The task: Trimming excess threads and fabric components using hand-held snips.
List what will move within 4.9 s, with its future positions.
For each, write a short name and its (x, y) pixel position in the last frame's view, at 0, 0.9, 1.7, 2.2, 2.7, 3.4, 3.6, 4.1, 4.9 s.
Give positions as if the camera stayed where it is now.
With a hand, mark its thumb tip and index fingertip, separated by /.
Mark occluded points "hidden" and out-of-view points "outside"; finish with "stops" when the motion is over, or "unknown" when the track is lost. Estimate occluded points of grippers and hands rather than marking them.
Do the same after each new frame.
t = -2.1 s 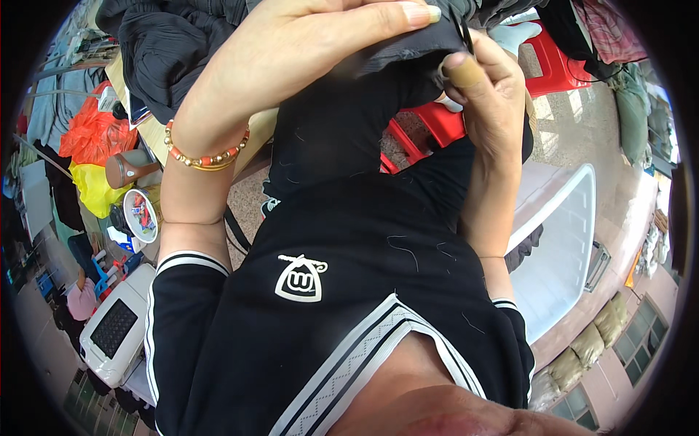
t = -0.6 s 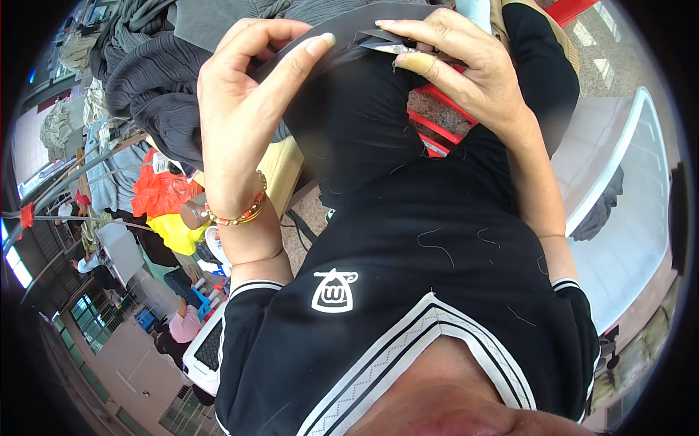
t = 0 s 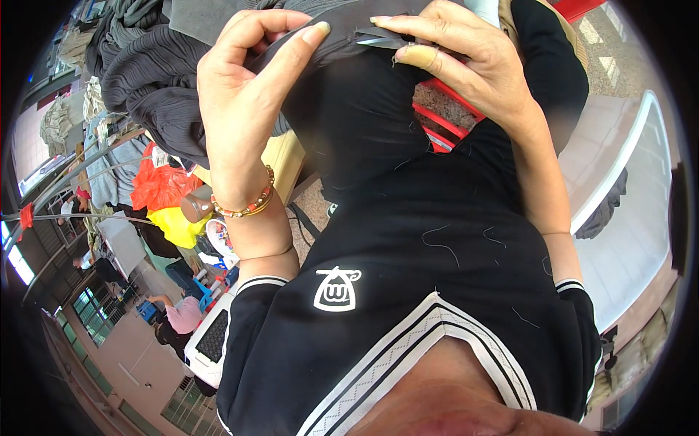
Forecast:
black thread snips: (393, 40) (387, 31) (397, 17) (389, 20) (380, 18) (372, 32) (359, 38) (327, 49) (368, 2)
gray ribbed garment: (339, 26) (336, 20) (324, 9) (331, 18) (329, 20) (310, 39) (300, 42) (238, 78) (224, 93)
left hand: (310, 39)/(306, 25) (317, 28)/(312, 22) (301, 15)/(301, 5) (278, 18)/(282, 3) (283, 19)/(286, 2) (233, 76)/(251, 62) (239, 83)/(252, 71) (195, 110)/(202, 96) (188, 71)/(210, 54)
right hand: (405, 58)/(383, 15) (415, 45)/(385, 18) (412, 36)/(382, 3) (394, 41)/(367, 6) (388, 36)/(362, 8) (382, 58)/(344, 14) (372, 63)/(328, 24) (348, 72)/(299, 34) (372, 20)/outside

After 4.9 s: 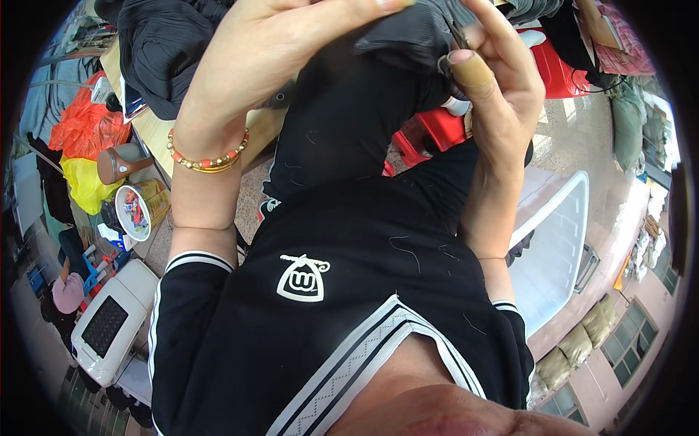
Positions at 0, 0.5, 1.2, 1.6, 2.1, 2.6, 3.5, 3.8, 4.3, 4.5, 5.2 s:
black thread snips: (459, 41) (510, 72) (520, 65) (521, 62) (492, 69) (481, 74) (367, 37) (478, 61) (461, 68) (455, 65) (426, 57)
gray ribbed garment: (404, 31) (412, 21) (445, 32) (442, 34) (412, 37) (390, 23) (379, 11) (398, 17) (397, 16) (393, 16) (402, 18)
left hand: outside outside (395, 39)/(414, 18) (377, 25)/(396, 13) (345, 36)/(347, 28) (299, 26)/(311, 19) (290, 33)/(307, 21) (305, 21)/(321, 4) (315, 37)/(326, 4) (310, 35)/(326, 8) (359, 24)/(372, 0)
right hand: (454, 55)/(459, 3) (482, 71)/(482, 60) (507, 64)/(493, 62) (511, 65)/(497, 77) (481, 79)/(464, 72) (460, 75)/(463, 58) (374, 58)/(371, 14) (454, 61)/(470, 29) (454, 79)/(460, 52) (441, 74)/(444, 50) (426, 77)/(431, 49)

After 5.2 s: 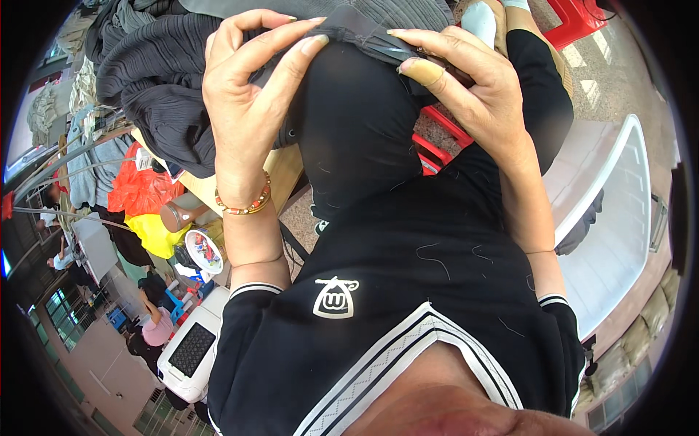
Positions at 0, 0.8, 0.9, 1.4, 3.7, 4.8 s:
black thread snips: (400, 52) (387, 80) (383, 80) (374, 79) hidden (584, 117)
gray ribbed garment: (355, 24) (346, 55) (345, 56) (341, 53) (654, 246) hidden
left hand: (319, 50)/(316, 23) (297, 101)/(317, 73) (296, 101)/(316, 72) (297, 100)/(319, 74) (655, 177)/(664, 153) unknown
right hand: (409, 74)/(401, 41) (388, 107)/(385, 64) (386, 108)/(383, 64) (383, 103)/(378, 63) unknown

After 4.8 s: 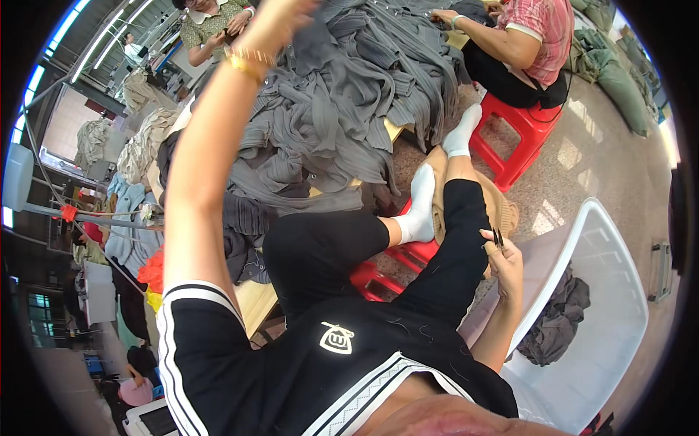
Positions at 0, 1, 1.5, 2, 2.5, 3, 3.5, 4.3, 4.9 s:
black thread snips: (498, 240) (453, 197) (455, 201) (456, 202) (411, 181) (372, 188) (370, 191) (367, 203) (473, 155)
gray ribbed garment: (328, 27) hidden hidden hidden hidden hidden hidden (280, 34) (280, 34)
gray ribbed garment: hidden (321, 115) (276, 133) (259, 154) (255, 187) (280, 174) (228, 153) (254, 176) (313, 172)
left hand: outside (465, 308)/(518, 330) (278, 88)/(261, 63) (225, 131)/(231, 125) (248, 232)/(251, 226) (255, 178)/(251, 154) (116, 180)/(106, 175) (306, 210)/(306, 202) (234, 176)/(234, 164)
right hand: (487, 245)/(485, 232) (445, 201)/(433, 197) (446, 203)/(437, 201) (446, 204)/(437, 202) (397, 190)/(388, 186) (356, 200)/(351, 189) (353, 203)/(349, 192) (335, 215)/(332, 201) (450, 152)/(444, 143)

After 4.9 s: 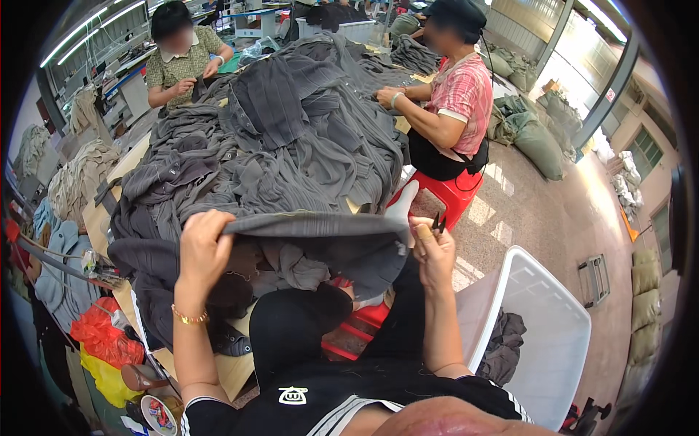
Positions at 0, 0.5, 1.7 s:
black thread snips: (438, 227) (396, 269) (397, 235)
gray ribbed garment: (322, 240) (286, 260) (314, 254)
left hand: (226, 235)/(229, 223) (310, 283)/(319, 271) (289, 250)/(295, 225)
right hand: (421, 225)/(414, 219) (369, 280)/(371, 272) (369, 240)/(378, 245)

